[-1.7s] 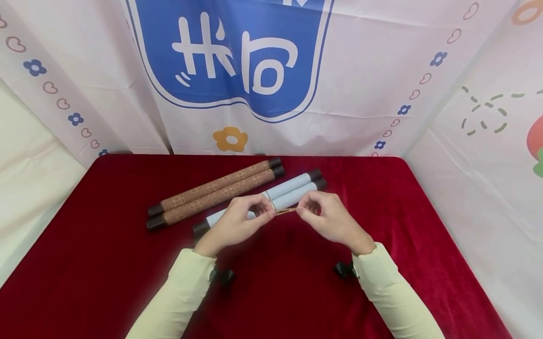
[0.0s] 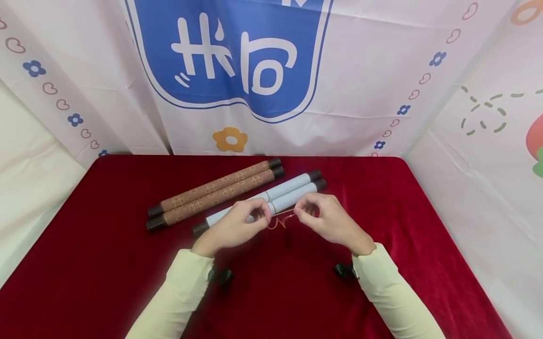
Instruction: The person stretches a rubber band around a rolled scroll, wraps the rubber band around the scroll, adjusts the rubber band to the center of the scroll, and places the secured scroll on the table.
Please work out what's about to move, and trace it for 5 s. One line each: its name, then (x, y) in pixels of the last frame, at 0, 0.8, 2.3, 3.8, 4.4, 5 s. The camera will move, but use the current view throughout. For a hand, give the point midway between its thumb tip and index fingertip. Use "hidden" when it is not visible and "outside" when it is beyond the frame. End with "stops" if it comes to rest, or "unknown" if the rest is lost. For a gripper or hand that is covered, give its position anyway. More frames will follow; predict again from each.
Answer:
thin tan rubber band: (282, 219) (281, 213) (286, 205) (295, 207) (305, 211) (304, 209)
left hand: (261, 221) (258, 212) (276, 214) (244, 204) (212, 192) (212, 194)
right hand: (289, 213) (290, 214) (282, 191) (283, 204) (293, 207) (291, 205)

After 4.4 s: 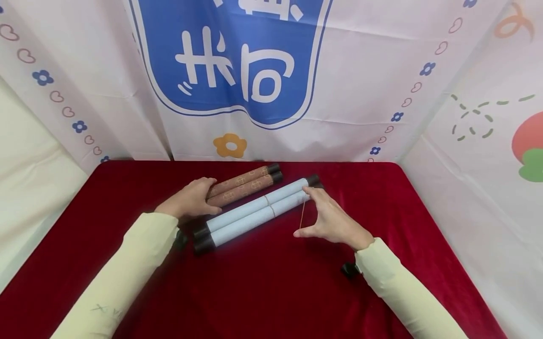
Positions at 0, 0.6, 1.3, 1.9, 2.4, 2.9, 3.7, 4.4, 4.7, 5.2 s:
brown patterned scroll: (217, 198) (217, 197) (213, 198) (223, 218) (225, 226) (226, 229) (235, 242) (244, 252) (248, 251) (243, 245)
thin tan rubber band: (303, 214) (302, 212) (300, 200) (301, 194) (293, 197) (295, 200) (291, 224) (298, 224) (298, 223) (294, 214)
left hand: (212, 196) (212, 198) (208, 200) (217, 221) (219, 228) (220, 231) (231, 244) (235, 262) (245, 254) (288, 229)
right hand: (291, 210) (290, 208) (286, 198) (285, 194) (280, 196) (287, 188) (286, 222) (286, 211) stops

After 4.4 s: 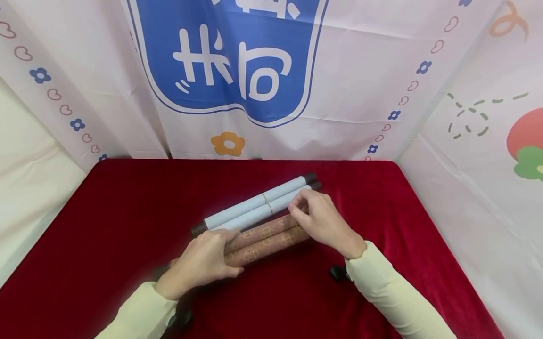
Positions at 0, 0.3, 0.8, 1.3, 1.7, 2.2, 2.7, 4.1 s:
brown patterned scroll: (241, 249) (245, 248) (240, 243) (248, 226) (236, 229) (240, 236) (237, 236) (242, 246)
thin tan rubber band: (295, 221) (295, 221) (291, 211) (290, 210) (289, 211) (276, 216) (286, 210) (291, 219)
left hand: (232, 259) (242, 252) (286, 227) (278, 207) (270, 201) (277, 205) (268, 191) (279, 214)
right hand: (283, 209) (283, 207) (282, 205) (285, 215) (286, 225) (271, 242) (291, 232) (300, 202)

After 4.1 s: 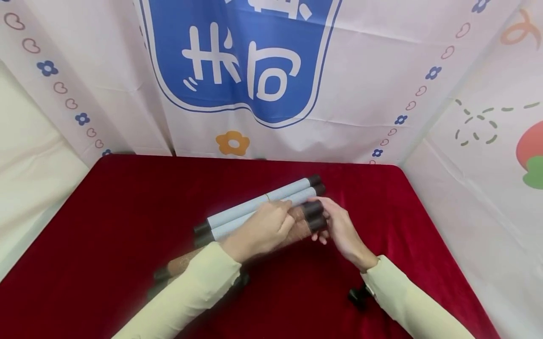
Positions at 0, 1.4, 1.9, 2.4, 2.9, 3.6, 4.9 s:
brown patterned scroll: (246, 247) (249, 241) (248, 242) (249, 242) (251, 242) (254, 240) (260, 238)
thin tan rubber band: (296, 220) (283, 224) (283, 225) (283, 226) (280, 231) (271, 233) hidden
left hand: (284, 215) (282, 233) (281, 232) (286, 231) (288, 230) (281, 233) (256, 245)
right hand: (305, 204) (305, 200) (306, 200) (308, 198) (309, 197) stops

